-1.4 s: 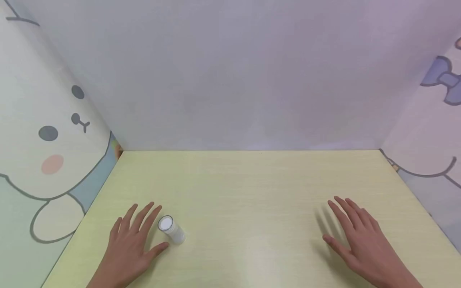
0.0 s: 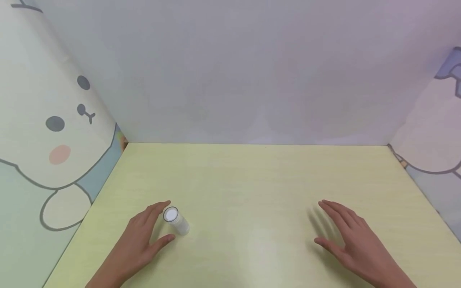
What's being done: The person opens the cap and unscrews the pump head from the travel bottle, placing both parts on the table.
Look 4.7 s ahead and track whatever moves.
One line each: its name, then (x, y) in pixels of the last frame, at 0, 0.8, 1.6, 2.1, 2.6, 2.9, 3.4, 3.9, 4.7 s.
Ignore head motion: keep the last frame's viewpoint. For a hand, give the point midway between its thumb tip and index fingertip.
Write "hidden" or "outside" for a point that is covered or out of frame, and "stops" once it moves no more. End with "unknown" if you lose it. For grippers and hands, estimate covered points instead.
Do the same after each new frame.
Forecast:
clear travel bottle body: (180, 226) (181, 225) (183, 222) (192, 219) (206, 222) (214, 221) (229, 221) (240, 224) (256, 223)
clear plastic cap: (172, 216) (173, 216) (173, 213) (180, 213) (193, 216) (201, 217) (215, 223) (224, 224) (235, 224)
white pump head: (173, 217) (173, 216) (174, 213) (181, 213) (195, 216) (203, 217) (218, 222) (226, 224) (239, 223)
left hand: (170, 223) (171, 222) (172, 219) (180, 219) (194, 222) (203, 223) (218, 227) (229, 229) (242, 229)
right hand: (321, 226) (310, 225) (300, 221) (291, 223) (280, 223) (275, 223) (265, 224) (258, 227) (255, 230)

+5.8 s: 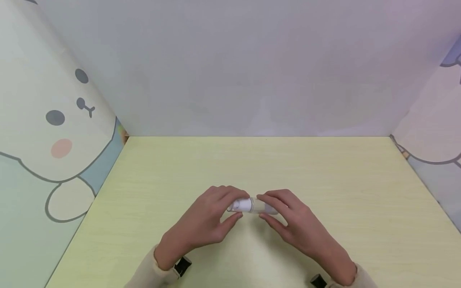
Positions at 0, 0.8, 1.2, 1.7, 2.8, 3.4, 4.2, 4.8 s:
left hand: (245, 211) (253, 212) (252, 212) (252, 213) (252, 218) (247, 217) (245, 216) (245, 210)
right hand: (261, 211) (260, 213) (261, 213) (260, 214) (262, 220) (258, 218) stops

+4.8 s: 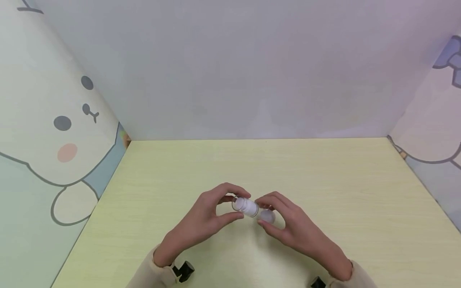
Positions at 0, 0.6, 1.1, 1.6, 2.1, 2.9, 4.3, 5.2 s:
clear travel bottle body: (264, 214) (262, 214) (262, 214) (261, 214) (259, 215) (258, 219) (259, 223) (259, 217)
clear plastic cap: (242, 205) (238, 201) (232, 193) (224, 186) (216, 180) (207, 172) (200, 176) (200, 177)
white pump head: (246, 206) (247, 205) (247, 205) (246, 206) (244, 208) (242, 213) (241, 216) (243, 210)
left hand: (246, 209) (244, 206) (235, 198) (227, 193) (220, 187) (210, 177) (201, 179) (200, 179)
right hand: (258, 218) (256, 218) (255, 218) (255, 218) (254, 220) (253, 225) (252, 227) (254, 223)

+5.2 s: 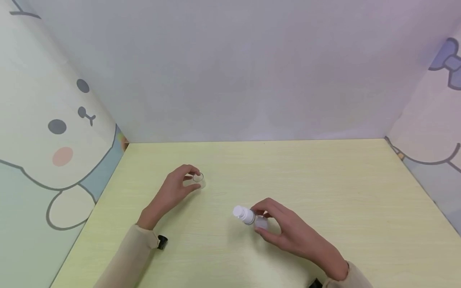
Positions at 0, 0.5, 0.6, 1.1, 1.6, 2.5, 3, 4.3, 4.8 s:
clear travel bottle body: (259, 221) (258, 216) (258, 215) (257, 213) (256, 214) (256, 215) (257, 214) (258, 208) (259, 208)
white pump head: (243, 214) (243, 208) (243, 207) (241, 204) (240, 205) (240, 210) (241, 210) (248, 198) (250, 197)
left hand: (198, 183) (197, 182) (200, 184) (226, 202) (242, 214) (245, 219) (246, 219) (255, 206) (250, 201)
right hand: (254, 227) (252, 221) (252, 220) (250, 217) (249, 218) (248, 220) (248, 219) (253, 210) (254, 210)

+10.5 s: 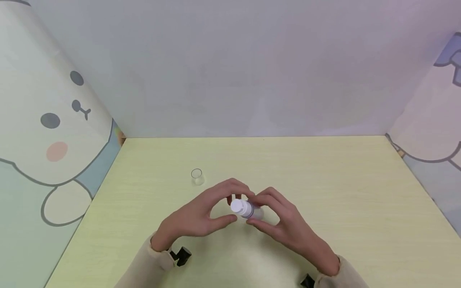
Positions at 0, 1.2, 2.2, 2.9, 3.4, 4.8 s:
clear travel bottle body: (256, 212) (255, 213) (253, 216) (250, 216) (254, 221) (254, 223)
white pump head: (241, 207) (241, 206) (237, 208) (234, 198) (243, 186) (236, 182)
left hand: (247, 210) (245, 210) (241, 214) (237, 204) (244, 193) (233, 183)
right hand: (248, 217) (248, 217) (246, 221) (245, 222) (250, 227) (250, 230)

